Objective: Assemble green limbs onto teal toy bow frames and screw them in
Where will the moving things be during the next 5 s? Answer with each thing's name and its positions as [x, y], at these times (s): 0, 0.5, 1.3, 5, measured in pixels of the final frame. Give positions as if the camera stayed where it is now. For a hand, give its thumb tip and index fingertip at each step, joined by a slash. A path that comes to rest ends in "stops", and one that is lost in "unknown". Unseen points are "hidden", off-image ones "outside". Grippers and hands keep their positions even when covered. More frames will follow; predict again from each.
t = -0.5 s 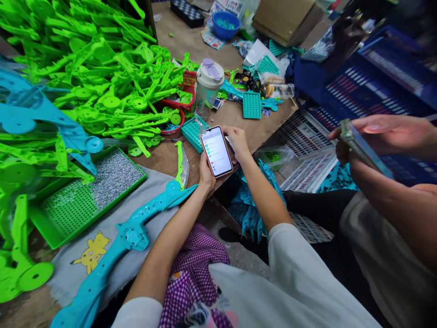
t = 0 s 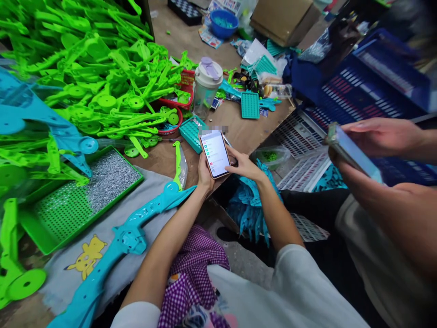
right hand: [222, 168]/[221, 145] [224, 164]/[221, 143] [221, 161]/[219, 137] [220, 150]/[228, 136]

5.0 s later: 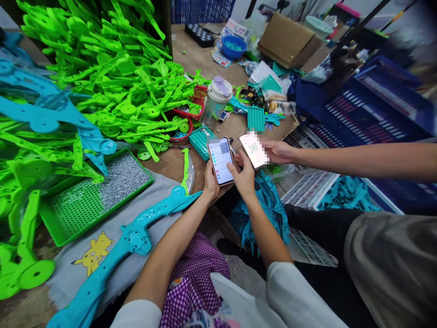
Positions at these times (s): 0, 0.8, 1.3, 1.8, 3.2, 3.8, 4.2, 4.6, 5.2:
smartphone in orange case: [221, 161] [252, 159] [260, 167] [264, 182] [272, 187] stops
left hand: [210, 158]/[218, 155] [209, 213]/[212, 197] [137, 289]/[143, 280] [139, 284]/[141, 273] [135, 276]/[140, 276] stops
right hand: [227, 158]/[235, 145] [242, 175]/[266, 153] [252, 182]/[277, 160] [256, 197]/[285, 175] [264, 203]/[291, 180] stops

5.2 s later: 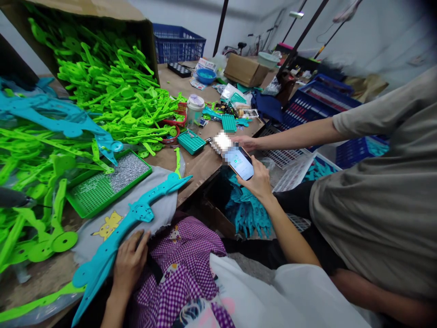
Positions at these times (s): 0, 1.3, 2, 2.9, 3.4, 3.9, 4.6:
smartphone in orange case: [240, 164] [195, 156] [184, 154] [179, 153] stops
left hand: [144, 242]/[149, 231] [183, 154]/[191, 149] [170, 150]/[179, 148] [167, 149]/[176, 146] stops
right hand: [238, 176]/[250, 156] [191, 169]/[204, 150] [194, 156]/[190, 154] [181, 146]/[184, 148] [179, 147]/[183, 147] [179, 147]/[183, 147] [182, 145]/[183, 148]

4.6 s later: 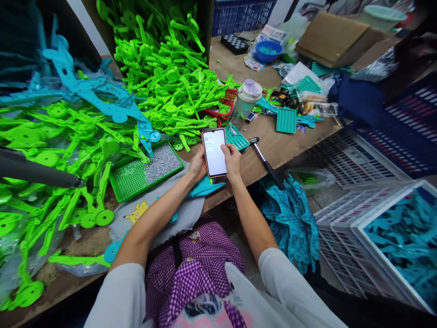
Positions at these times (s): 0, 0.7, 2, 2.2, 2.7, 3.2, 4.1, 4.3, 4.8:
right hand: [222, 144]/[221, 146] [221, 151]/[220, 146] [218, 167]/[222, 148] [218, 166]/[222, 149] [220, 147]/[223, 139] [218, 145]/[221, 138] [229, 144]/[230, 143] [226, 161]/[227, 152] [223, 165]/[224, 158]

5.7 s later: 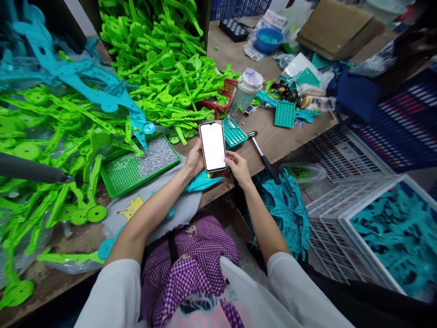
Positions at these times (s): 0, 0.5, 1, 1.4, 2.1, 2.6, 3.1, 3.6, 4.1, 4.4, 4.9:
right hand: [222, 159]/[222, 152] [222, 162]/[220, 152] [225, 161]/[220, 153] [220, 156]/[219, 145] [220, 165]/[220, 151] stops

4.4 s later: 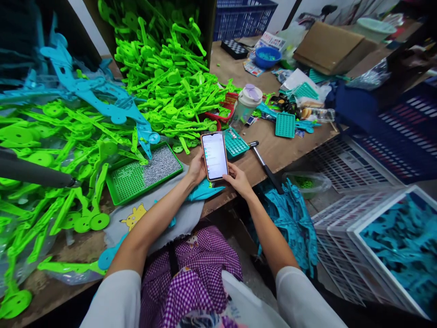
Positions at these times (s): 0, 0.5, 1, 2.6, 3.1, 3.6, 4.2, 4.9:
smartphone in orange case: [215, 156] [215, 156] [215, 155] [269, 145] [283, 146] [278, 146] [273, 157] [266, 161]
teal toy bow with green limbs: [171, 219] [171, 219] [171, 219] [171, 219] [171, 219] [171, 219] [161, 215] [154, 215]
left hand: [202, 148]/[214, 147] [202, 148]/[214, 146] [202, 148]/[213, 145] [211, 136]/[215, 138] unknown
right hand: [221, 175]/[221, 162] [221, 176]/[221, 161] [220, 176]/[220, 161] [254, 160]/[274, 145] [273, 158]/[289, 145] [268, 163]/[291, 147] [271, 168]/[282, 153] [152, 225]/[151, 199]

